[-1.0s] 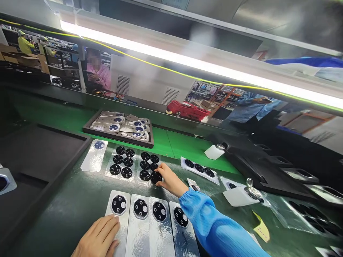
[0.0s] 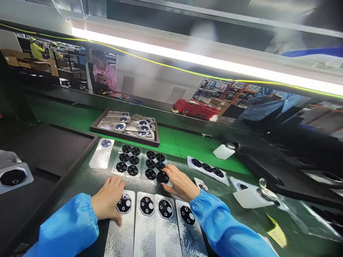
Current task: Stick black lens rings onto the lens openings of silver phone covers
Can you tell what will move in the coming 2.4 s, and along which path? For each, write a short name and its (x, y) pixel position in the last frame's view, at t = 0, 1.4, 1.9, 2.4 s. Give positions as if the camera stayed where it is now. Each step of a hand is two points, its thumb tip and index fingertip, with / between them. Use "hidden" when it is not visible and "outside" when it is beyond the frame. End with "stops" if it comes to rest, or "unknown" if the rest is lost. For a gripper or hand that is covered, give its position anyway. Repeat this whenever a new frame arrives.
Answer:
silver phone cover: (121, 223) (129, 222) stops
left hand: (123, 223)/(125, 194) (130, 213)/(132, 201) stops

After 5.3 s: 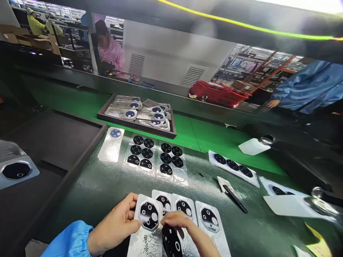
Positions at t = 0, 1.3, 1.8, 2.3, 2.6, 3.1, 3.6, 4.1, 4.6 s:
black lens ring: (172, 242) (171, 211) (169, 210) (168, 210) (159, 211) (149, 212) stops
left hand: (145, 227)/(146, 209) (142, 224)/(145, 206) (143, 221)/(144, 205) (141, 221)/(144, 205) (141, 223)/(144, 206) (143, 224)/(146, 208) (142, 223)/(146, 207) (143, 223)/(146, 207) (141, 203)/(146, 205)
right hand: outside/(168, 221) (175, 218)/(171, 200) (175, 218)/(169, 200) (174, 217)/(168, 199) (166, 220)/(160, 201) (157, 225)/(147, 203) (157, 226)/(146, 204) (156, 226)/(145, 203) (154, 225)/(145, 202)

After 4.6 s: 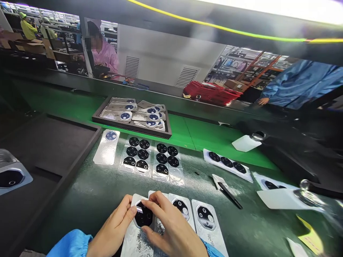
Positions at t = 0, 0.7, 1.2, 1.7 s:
left hand: (137, 205)/(142, 207) (138, 211)/(132, 195) (137, 211)/(140, 198) (153, 227)/(149, 208)
right hand: (151, 227)/(141, 204) (144, 228)/(142, 199) (147, 229)/(146, 202) (160, 223)/(155, 204)

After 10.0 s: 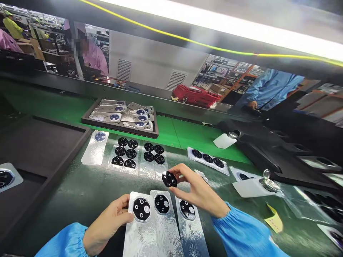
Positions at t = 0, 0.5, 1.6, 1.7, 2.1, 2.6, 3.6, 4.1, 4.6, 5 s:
silver phone cover: (140, 227) (145, 221) (144, 221) (144, 221) (143, 221) (143, 221) (143, 222) stops
black lens ring: (169, 179) (178, 209) (175, 211) (175, 211) (174, 211) (173, 211) hidden hidden (152, 229) (167, 208)
right hand: (171, 186)/(168, 174) (182, 223)/(176, 202) (180, 223)/(174, 204) stops

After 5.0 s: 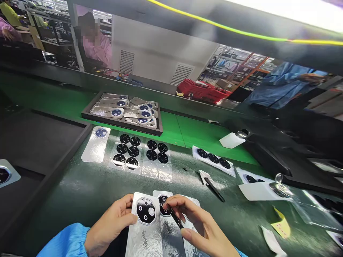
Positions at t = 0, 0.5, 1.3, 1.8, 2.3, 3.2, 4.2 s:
silver phone cover: (144, 228) (144, 228) (144, 228) (145, 228) (144, 228) (136, 228) (137, 227)
black lens ring: (175, 218) (174, 212) (148, 213) (147, 213) (147, 213) (143, 213) (141, 211)
left hand: (140, 221)/(149, 201) (141, 221)/(149, 202) (141, 223)/(149, 206) (140, 224)/(149, 207) (139, 221)/(149, 205) (138, 206)/(139, 192) (139, 207)/(142, 199)
right hand: (183, 227)/(168, 207) (177, 218)/(170, 201) (157, 226)/(147, 206) (155, 227)/(145, 206) (155, 226)/(145, 205) (146, 226)/(141, 205) (157, 209)/(153, 191)

